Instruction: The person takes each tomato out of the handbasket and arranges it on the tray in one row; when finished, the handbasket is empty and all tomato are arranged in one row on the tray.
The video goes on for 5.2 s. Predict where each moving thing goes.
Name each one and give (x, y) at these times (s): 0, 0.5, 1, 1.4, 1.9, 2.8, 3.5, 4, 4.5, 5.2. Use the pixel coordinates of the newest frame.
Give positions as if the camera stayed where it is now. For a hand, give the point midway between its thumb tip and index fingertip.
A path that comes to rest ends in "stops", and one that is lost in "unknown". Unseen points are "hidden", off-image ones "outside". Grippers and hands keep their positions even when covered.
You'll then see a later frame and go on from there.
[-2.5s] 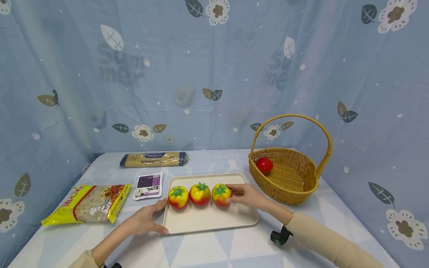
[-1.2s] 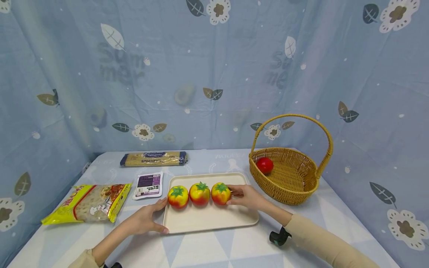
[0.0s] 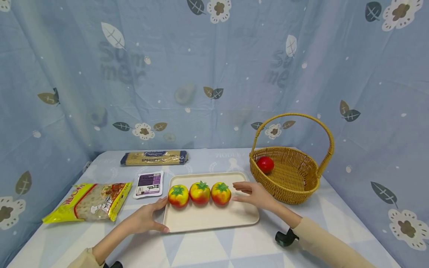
right hand: (232, 192) (240, 189) (253, 174) (262, 167) (266, 166) (262, 159) (256, 161) (260, 161) (265, 163) (264, 159)

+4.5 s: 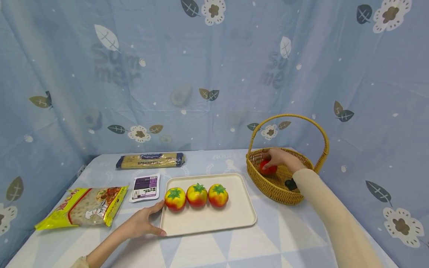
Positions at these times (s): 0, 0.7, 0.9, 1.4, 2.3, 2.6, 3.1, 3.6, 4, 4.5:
right hand: (261, 164) (261, 160) (261, 160) (262, 161) (270, 166) (269, 164) (272, 167) (274, 168) (274, 167) (274, 163)

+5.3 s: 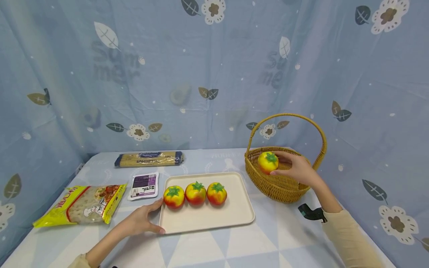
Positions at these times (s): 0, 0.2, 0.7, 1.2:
red and yellow tomato: (267, 162) (261, 166) (244, 181) (239, 189)
right hand: (270, 164) (264, 168) (246, 181) (240, 188)

